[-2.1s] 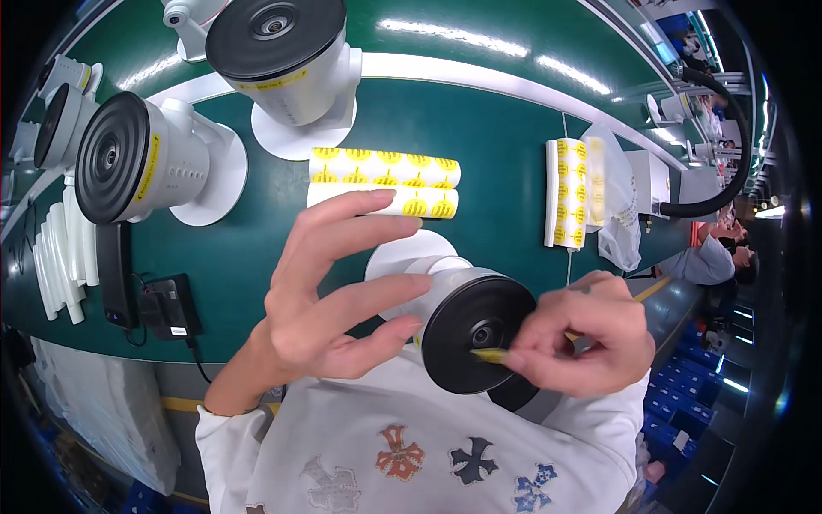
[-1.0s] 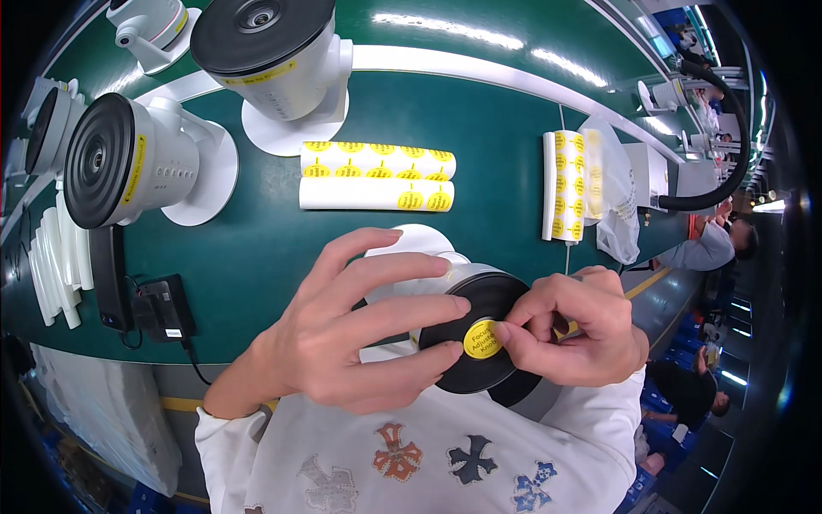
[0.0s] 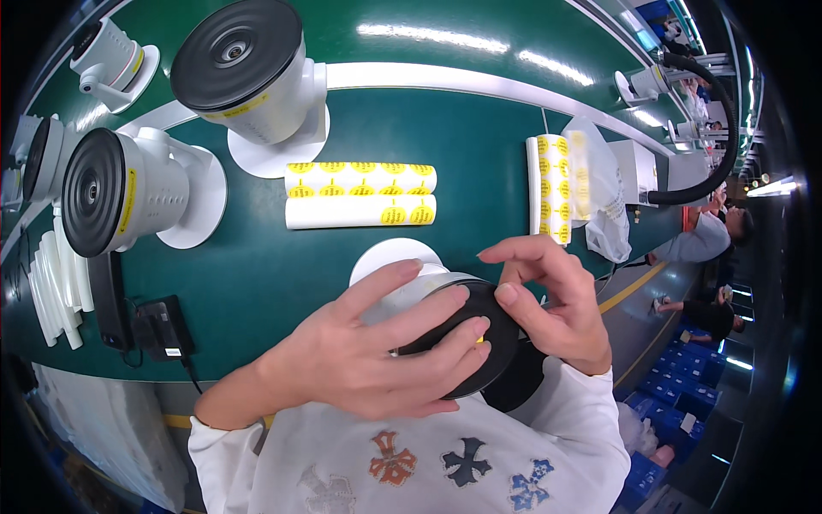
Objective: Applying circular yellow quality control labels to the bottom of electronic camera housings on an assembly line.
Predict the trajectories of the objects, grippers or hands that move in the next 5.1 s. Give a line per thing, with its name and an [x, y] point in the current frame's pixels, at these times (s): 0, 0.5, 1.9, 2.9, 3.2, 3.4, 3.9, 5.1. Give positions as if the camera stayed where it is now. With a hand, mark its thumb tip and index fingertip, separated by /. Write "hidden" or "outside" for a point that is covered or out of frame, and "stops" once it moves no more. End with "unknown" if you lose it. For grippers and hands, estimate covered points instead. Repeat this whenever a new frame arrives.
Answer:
white camera housing with black disc: [437, 315] [440, 313] [485, 311] [488, 262] [644, 200] outside outside outside
curled sheet of yellow labels: [361, 195] [361, 195] [361, 195] [361, 195] [361, 195] [361, 195] [476, 207] [314, 279]
round yellow label: [477, 337] [467, 338] [614, 309] hidden hidden hidden hidden hidden
left hand: [450, 391]/[474, 353] [450, 379]/[460, 351] [291, 304]/[388, 202] [404, 198]/[417, 169] [424, 202]/[403, 130] [362, 248]/[335, 196] [474, 260]/[482, 228] [355, 106]/[195, 22]
right hand: [494, 290]/[490, 256] [496, 366]/[449, 246] [504, 384]/[520, 244] [501, 327]/[485, 246] [701, 267]/[664, 123] outside outside [576, 274]/[602, 253]

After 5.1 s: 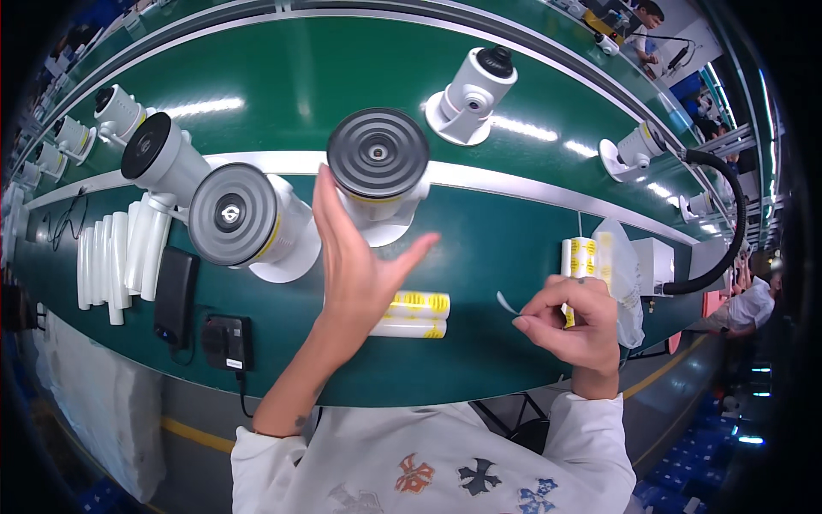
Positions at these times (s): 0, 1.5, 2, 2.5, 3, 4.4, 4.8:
white camera housing with black disc: [379, 176] [430, 286] [435, 291] [446, 283] [446, 278] [518, 274] [492, 286]
round yellow label: [506, 303] [451, 298] [455, 300] [465, 293] [458, 291] [560, 243] hidden
left hand: [425, 230]/[349, 165] [417, 342]/[429, 312] [439, 358]/[444, 321] [465, 346]/[467, 303] [452, 337]/[446, 299] [425, 241]/[449, 218] [443, 246]/[450, 236]
right hand: [518, 323]/[529, 313] [465, 289]/[478, 288] [469, 290]/[482, 288] [483, 264]/[479, 238] [475, 258]/[470, 239] [551, 298]/[508, 232] [474, 314]/[497, 281]

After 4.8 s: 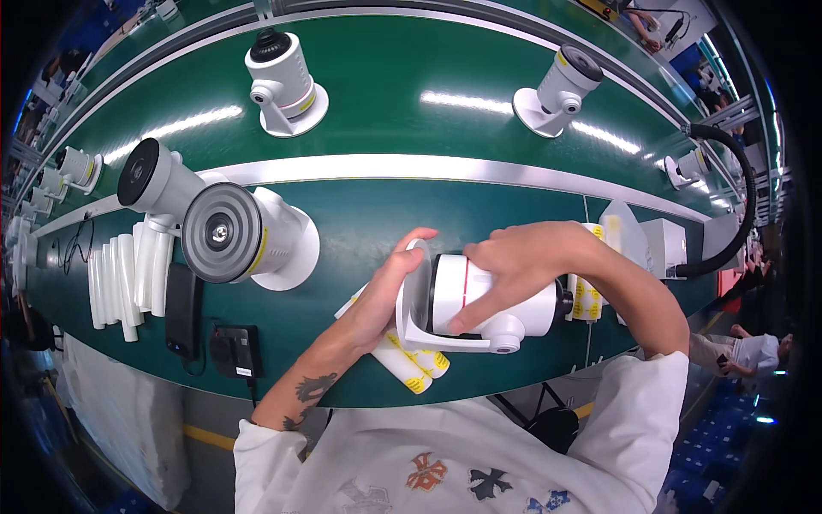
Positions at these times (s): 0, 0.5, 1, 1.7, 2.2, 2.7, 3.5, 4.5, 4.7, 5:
white camera housing with black disc: [485, 297] [453, 211] [401, 88] [270, 95] stops
white camera housing with black disc: [561, 90] [561, 90] [561, 90] [556, 146] [481, 296] [483, 294] [483, 294] [423, 300] stops
curled sheet of yellow labels: [396, 347] [396, 347] [396, 347] [392, 336] [403, 342] [409, 342] [361, 355] [321, 351] stops
round yellow label: hidden hidden hidden hidden hidden hidden [412, 389] [421, 306] stops
left hand: [419, 249]/[438, 236] [342, 198]/[391, 183] [329, 308]/[313, 289] [370, 317]/[370, 289] [385, 369]/[387, 343] [400, 384]/[406, 358] [360, 358]/[357, 342] [374, 340]/[388, 314] [381, 336]/[392, 312] [379, 337]/[397, 318]
right hand: [458, 335]/[498, 288] [500, 200]/[506, 123] [384, 69]/[410, 35] [567, 158]/[620, 70] [492, 352]/[511, 229] [480, 398]/[477, 377] [444, 412]/[441, 396] [440, 303]/[454, 301] [442, 305]/[454, 303] [445, 310]/[458, 309]

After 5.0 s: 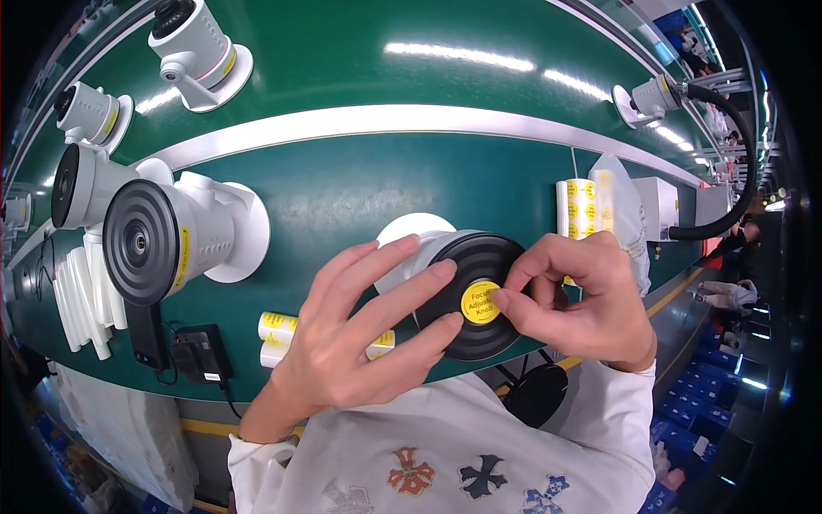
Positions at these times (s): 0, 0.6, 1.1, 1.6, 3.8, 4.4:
white camera housing with black disc: [452, 281] [453, 279] [455, 280] [451, 279] [424, 133] [342, 12]
left hand: [429, 345]/[451, 318] [461, 367]/[471, 312] [496, 355]/[497, 283] [484, 358]/[488, 319] [254, 145]/[345, 131] [329, 353]/[319, 329]
right hand: [508, 301]/[525, 299] [519, 281]/[524, 246] [520, 271]/[513, 215] [516, 306]/[516, 218] [574, 87]/outside outside

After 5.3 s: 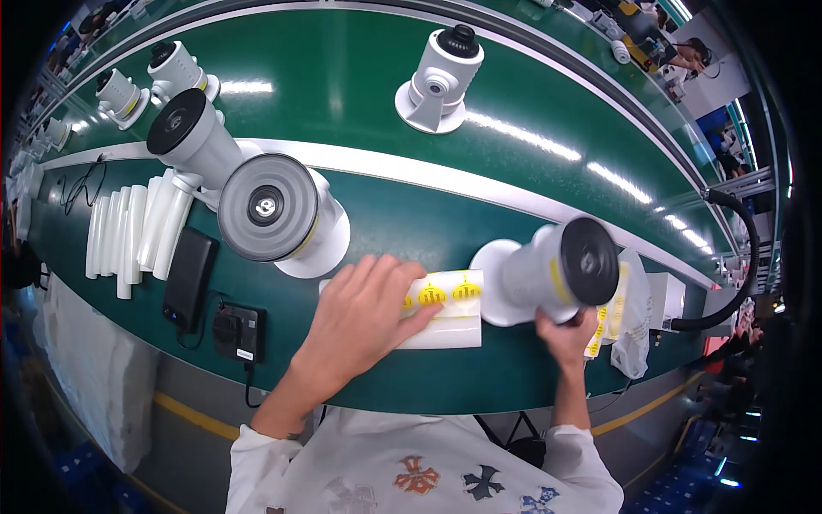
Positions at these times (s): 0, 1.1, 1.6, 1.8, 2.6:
white camera housing with black disc: [546, 272] [495, 318] stops
curled sheet of yellow labels: [417, 310] [480, 261] [432, 249] stops
round yellow label: hidden [496, 248] [512, 350] [517, 328] [521, 324]
left hand: [431, 312]/[417, 276] [480, 258]/[482, 234] [448, 274]/[435, 234] [466, 290]/[467, 259] [483, 345]/[501, 329]
right hand: [535, 312]/[565, 278] [513, 249]/[520, 244] [527, 363]/[540, 350] [531, 329]/[543, 326] [535, 323]/[547, 321]

